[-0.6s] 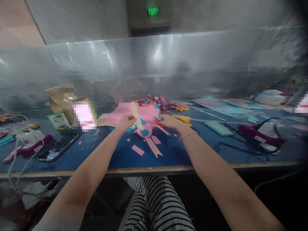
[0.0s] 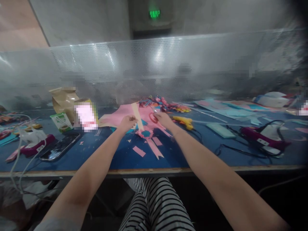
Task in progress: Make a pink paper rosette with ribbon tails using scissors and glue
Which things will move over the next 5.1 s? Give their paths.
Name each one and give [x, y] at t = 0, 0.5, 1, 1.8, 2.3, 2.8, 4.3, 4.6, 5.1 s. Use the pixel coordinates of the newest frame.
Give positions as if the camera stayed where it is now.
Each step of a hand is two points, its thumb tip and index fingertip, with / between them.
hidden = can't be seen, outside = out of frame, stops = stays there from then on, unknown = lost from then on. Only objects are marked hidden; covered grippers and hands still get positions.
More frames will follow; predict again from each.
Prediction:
cream-backed paper ribbon strip: [138, 117] [138, 117] [139, 117] [145, 113] [144, 113] [147, 114] [148, 114] [147, 114] [152, 111]
pink notched paper ribbon strip: [165, 132] [165, 132] [159, 126] [150, 123] [149, 119] [149, 125] [149, 125] [149, 124] [153, 122]
left hand: [138, 121]/[137, 121] [138, 121]/[137, 122] [138, 122]/[136, 119] [146, 125]/[145, 121] [149, 123]/[147, 122] [149, 129]/[147, 125] [151, 129]/[146, 128] [151, 130]/[147, 127] [153, 137]/[151, 132]
right hand: [156, 117]/[153, 118] [161, 132]/[158, 126] [161, 125]/[157, 120] [148, 122]/[148, 117] [149, 123]/[148, 114] [148, 119]/[148, 116] [147, 119]/[149, 119] [148, 118]/[150, 119] [151, 117]/[153, 118]

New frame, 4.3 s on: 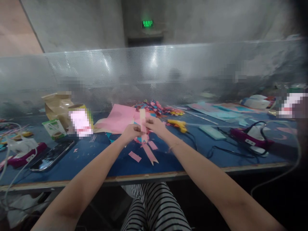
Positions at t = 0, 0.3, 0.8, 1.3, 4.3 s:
pink and blue paper rosette with tail: [141, 140] [141, 140] [143, 139] [131, 139] [129, 145]
cream-backed paper ribbon strip: [143, 119] [143, 119] [147, 116] [149, 117] [134, 115]
pink notched paper ribbon strip: [144, 130] [144, 129] [147, 128] [148, 128] [131, 125]
left hand: [146, 134]/[142, 133] [146, 135]/[143, 132] [149, 141]/[147, 137] [134, 143]/[139, 134] [132, 122]/[132, 125]
right hand: [143, 124]/[144, 124] [144, 123]/[146, 124] [146, 122]/[148, 122] [146, 121]/[149, 121] [148, 126]/[149, 129]

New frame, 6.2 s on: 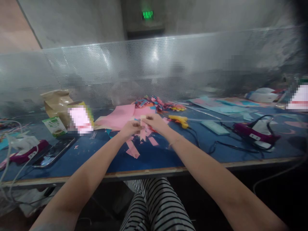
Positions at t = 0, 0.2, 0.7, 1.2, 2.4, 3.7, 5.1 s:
cream-backed paper ribbon strip: [143, 124] [143, 125] [144, 124] [144, 125] [153, 139] [159, 142] [161, 145]
pink notched paper ribbon strip: [143, 132] [144, 132] [144, 132] [144, 132] [153, 142] hidden hidden
left hand: [146, 128]/[141, 129] [147, 128]/[140, 129] [147, 129]/[140, 129] [147, 129]/[141, 129] [153, 138]/[151, 134] [154, 140]/[148, 145] [152, 161]/[152, 164]
right hand: [142, 119]/[149, 123] [142, 119]/[149, 123] [142, 119]/[149, 123] [142, 119]/[149, 123] [153, 130]/[154, 129] [159, 131]/[159, 133] unknown

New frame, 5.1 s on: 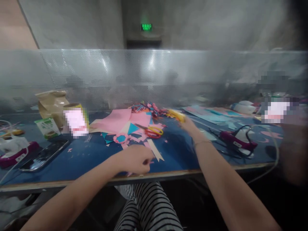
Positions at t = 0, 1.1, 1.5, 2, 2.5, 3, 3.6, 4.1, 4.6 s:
yellow hot glue gun: hidden [162, 136] [162, 136] [163, 135] [162, 132] [161, 130] [164, 129] [164, 135] [163, 133]
left hand: [148, 165]/[147, 168] [161, 179]/[163, 180] stops

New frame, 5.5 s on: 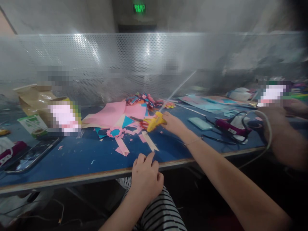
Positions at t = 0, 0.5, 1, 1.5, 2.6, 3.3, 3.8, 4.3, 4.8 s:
yellow hot glue gun: [155, 121] [169, 116] [170, 118] [173, 121] stops
pink notched paper ribbon strip: hidden hidden [157, 125] [152, 132] [151, 142] stops
left hand: [155, 171]/[157, 170] [155, 167]/[157, 173] [155, 119]/[152, 124] [149, 127]/[149, 130] [146, 135]/[145, 135] [146, 135]/[145, 136] [146, 135]/[146, 137] [142, 131]/[141, 133] [142, 131]/[143, 132]
right hand: [161, 124]/[159, 119] [167, 119]/[174, 114] [157, 115]/[155, 119] [146, 123]/[148, 124] [146, 130]/[146, 131] [145, 131]/[146, 132] stops

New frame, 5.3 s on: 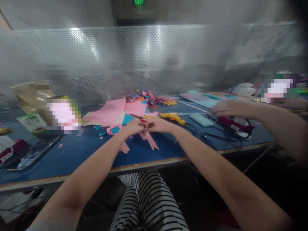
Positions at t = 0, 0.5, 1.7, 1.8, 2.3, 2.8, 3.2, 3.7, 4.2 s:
cream-backed paper ribbon strip: [150, 141] [150, 141] [127, 113] [128, 113] [133, 112] [132, 115] stops
pink notched paper ribbon strip: [151, 139] [152, 139] [133, 117] stops
left hand: [143, 129]/[144, 132] [144, 129]/[144, 132] [124, 108]/[121, 110] [125, 109]/[123, 110] [134, 110]/[128, 113] [129, 108]/[125, 110] stops
right hand: [146, 132]/[147, 131] [148, 132]/[148, 129] [130, 116]/[133, 116] [131, 117]/[133, 118] [133, 116]/[137, 117] [162, 112]/[166, 109] [179, 122]/[180, 120] [180, 122]/[181, 120] [179, 123]/[181, 123]

